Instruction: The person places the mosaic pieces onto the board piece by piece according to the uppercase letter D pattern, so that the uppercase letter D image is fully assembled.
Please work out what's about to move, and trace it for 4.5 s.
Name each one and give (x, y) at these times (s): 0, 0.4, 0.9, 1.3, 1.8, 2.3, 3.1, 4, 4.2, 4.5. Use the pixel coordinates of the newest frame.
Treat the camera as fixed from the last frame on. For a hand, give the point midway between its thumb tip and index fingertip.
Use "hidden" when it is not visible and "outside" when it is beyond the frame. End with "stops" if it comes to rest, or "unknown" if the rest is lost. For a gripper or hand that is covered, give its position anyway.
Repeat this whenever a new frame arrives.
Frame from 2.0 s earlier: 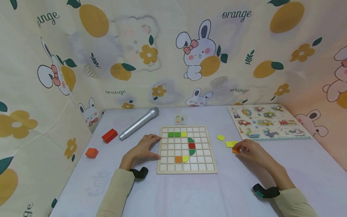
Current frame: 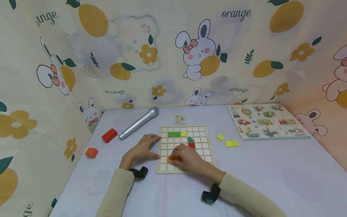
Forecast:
yellow square tile: (221, 137) (221, 137) (221, 137) (221, 137) (220, 137) (218, 135) (175, 146) (170, 153) stops
right hand: (174, 161) (174, 161) (192, 145) (213, 137) (221, 136) (220, 136) (178, 146) (174, 153) (177, 150) (194, 143)

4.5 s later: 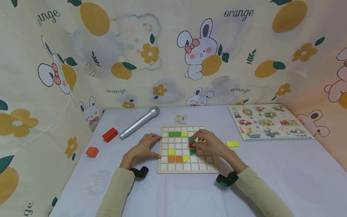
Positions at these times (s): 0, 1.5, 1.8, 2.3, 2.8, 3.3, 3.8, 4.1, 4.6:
yellow square tile: (230, 144) (220, 139) (203, 136) (174, 144) (171, 146) stops
right hand: (195, 143) (222, 140) (204, 136) (177, 144) (174, 146) (174, 146) (186, 141) (206, 140) (236, 142)

